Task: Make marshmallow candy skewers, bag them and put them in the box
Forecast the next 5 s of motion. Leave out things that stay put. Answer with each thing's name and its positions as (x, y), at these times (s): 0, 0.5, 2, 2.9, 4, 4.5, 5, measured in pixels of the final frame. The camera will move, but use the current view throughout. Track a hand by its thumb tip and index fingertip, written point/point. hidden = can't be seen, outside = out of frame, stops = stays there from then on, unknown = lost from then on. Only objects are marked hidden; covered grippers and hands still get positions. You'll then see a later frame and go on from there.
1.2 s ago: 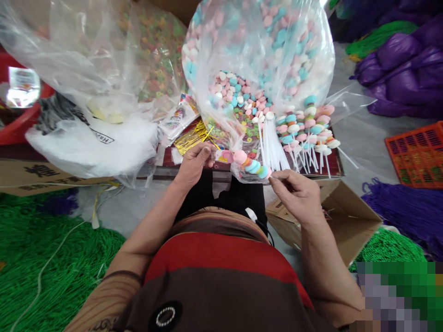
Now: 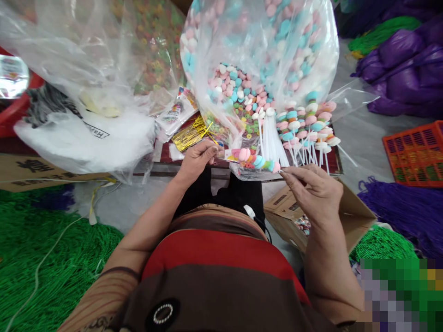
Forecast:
pink and blue marshmallow skewer: (258, 161) (248, 166) (242, 159) (230, 131) (217, 142) (229, 130) (227, 127)
clear printed candy wrapper: (226, 155) (225, 160) (227, 154) (226, 116) (212, 135) (228, 125) (227, 127)
left hand: (219, 147)/(221, 153) (226, 153)/(225, 159) (232, 164)/(238, 146) (249, 136)/(242, 139) (224, 118)/(225, 140) (240, 139)/(242, 145) (243, 155)/(232, 163)
right hand: (282, 172)/(278, 171) (272, 174)/(269, 175) (258, 173)/(256, 172) (243, 164)/(236, 168) (235, 170)/(231, 171) (236, 164)/(232, 171) (241, 165)/(241, 154)

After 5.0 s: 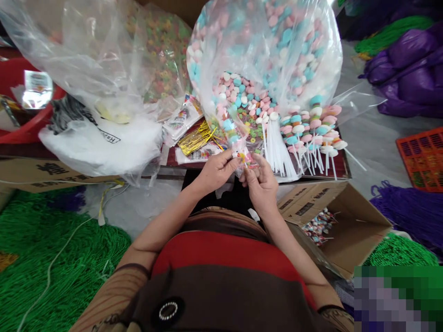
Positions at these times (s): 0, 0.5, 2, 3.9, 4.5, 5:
pink and blue marshmallow skewer: (230, 132) (224, 130) (258, 152) (212, 119) (235, 140) (225, 125)
clear printed candy wrapper: (230, 132) (225, 131) (258, 152) (212, 119) (235, 140) (225, 125)
gold twist tie: hidden hidden hidden (210, 140) (222, 158) (220, 142)
left hand: (247, 159)/(236, 166) (231, 147)/(233, 152) (249, 170)/(247, 181) (210, 136)/(207, 151) (223, 152)/(218, 167) unknown
right hand: (245, 168)/(245, 158) (244, 170)/(236, 159) (246, 161)/(248, 146) (212, 143)/(214, 149) (218, 157)/(220, 158) (222, 144)/(221, 150)

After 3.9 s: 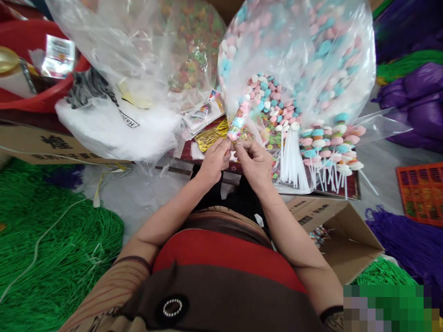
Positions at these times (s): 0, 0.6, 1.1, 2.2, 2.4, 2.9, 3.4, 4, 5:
pink and blue marshmallow skewer: (239, 118) (261, 143) (251, 127) (250, 155) (240, 133) (285, 181) (361, 252) hidden hidden
clear printed candy wrapper: (239, 118) (261, 143) (251, 127) (250, 155) (240, 133) (283, 179) (361, 252) hidden hidden
clear printed candy wrapper: hidden hidden hidden hidden hidden (227, 153) (227, 153) (223, 151) (255, 153)
gold twist tie: (233, 139) (243, 160) (241, 143) (251, 141) (238, 155) hidden hidden hidden hidden
left hand: (234, 135)/(228, 150) (244, 154)/(239, 168) unknown
right hand: (235, 143)/(234, 149) (242, 158)/(240, 159) (243, 146)/(241, 151) (253, 145)/(248, 145) (248, 152)/(243, 154) (289, 176)/(276, 179) (390, 231)/(391, 239) (285, 178)/(277, 172) (253, 151)/(253, 158)

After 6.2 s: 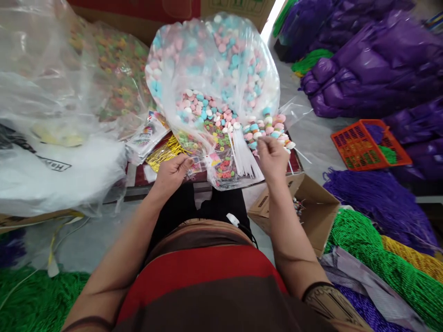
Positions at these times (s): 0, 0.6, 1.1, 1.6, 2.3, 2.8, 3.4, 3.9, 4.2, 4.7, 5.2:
mostly pink marshmallow skewer: hidden (277, 129) (258, 136) (233, 157) (210, 164) (232, 154) (230, 173) (235, 180) (236, 177) (235, 180) (233, 182)
clear printed candy wrapper: (197, 163) (189, 166) (185, 158) (182, 157) (190, 164) (189, 171) (189, 179) (194, 186) stops
left hand: (194, 159)/(188, 170) (188, 157)/(188, 166) (179, 155)/(182, 162) (178, 158)/(182, 160) (197, 159)/(200, 146) unknown
right hand: (257, 140)/(253, 140) (276, 142)/(275, 145) (262, 154)/(263, 159) (249, 169)/(249, 171) (226, 184)/(222, 181) (241, 173)/(240, 169) (254, 179)/(251, 179) (256, 182)/(255, 181) (255, 182)/(255, 180) (254, 183)/(254, 181) (251, 185)/(251, 183)

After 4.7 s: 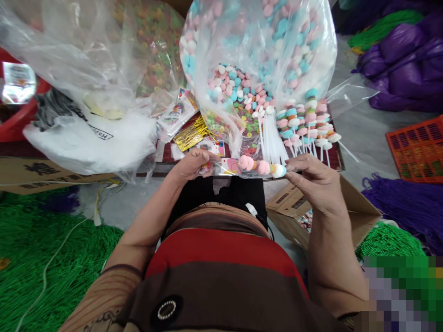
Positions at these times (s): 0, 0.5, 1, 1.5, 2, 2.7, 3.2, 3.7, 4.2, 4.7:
mostly pink marshmallow skewer: (262, 167) (259, 169) (285, 135) (231, 141) (242, 133) (259, 160) (265, 160) (261, 163) (245, 164) (245, 148)
clear printed candy wrapper: (220, 166) (222, 164) (229, 163) (229, 164) (231, 162) (221, 158) (225, 162) (228, 165) (222, 159) (227, 134)
left hand: (207, 153)/(214, 166) (207, 150)/(212, 166) (222, 154)/(221, 159) (230, 157)/(227, 160) (229, 157)/(225, 162) (211, 153)/(213, 160) (218, 156)/(214, 163) (224, 158)/(220, 163) (219, 141)/(233, 148) (241, 135)/(241, 146)
right hand: (284, 173)/(284, 171) (280, 174)/(279, 173) (285, 161)/(282, 161) (238, 162)/(238, 165) (246, 154)/(246, 158) (287, 171)/(278, 167) (290, 169)/(287, 168) (288, 167)/(286, 167) (270, 171)/(268, 171) (261, 166)/(259, 163)

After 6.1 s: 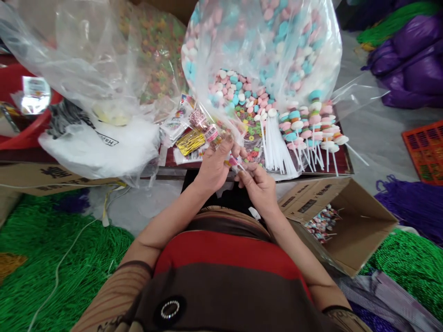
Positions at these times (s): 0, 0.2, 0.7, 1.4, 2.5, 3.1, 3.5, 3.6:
mostly pink marshmallow skewer: (221, 145) (227, 132) (231, 134) (227, 130) (252, 151) (175, 122) (198, 125) (211, 128)
clear printed candy wrapper: (216, 137) (225, 127) (229, 129) (227, 128) (252, 151) (174, 120) (198, 122) (211, 125)
left hand: (237, 133)/(233, 149) (246, 145)/(241, 155) (247, 163)/(235, 172) (246, 145)/(237, 164) (243, 166)/(241, 178) (180, 129)/(186, 144) (204, 136)/(204, 149) (214, 141)/(213, 151)
right hand: (240, 169)/(237, 169) (243, 167)/(242, 170) (245, 165)/(245, 169) (236, 169)/(236, 175) (239, 153)/(241, 140) (217, 141)/(216, 144) (229, 137)/(230, 143) (224, 141)/(225, 146)

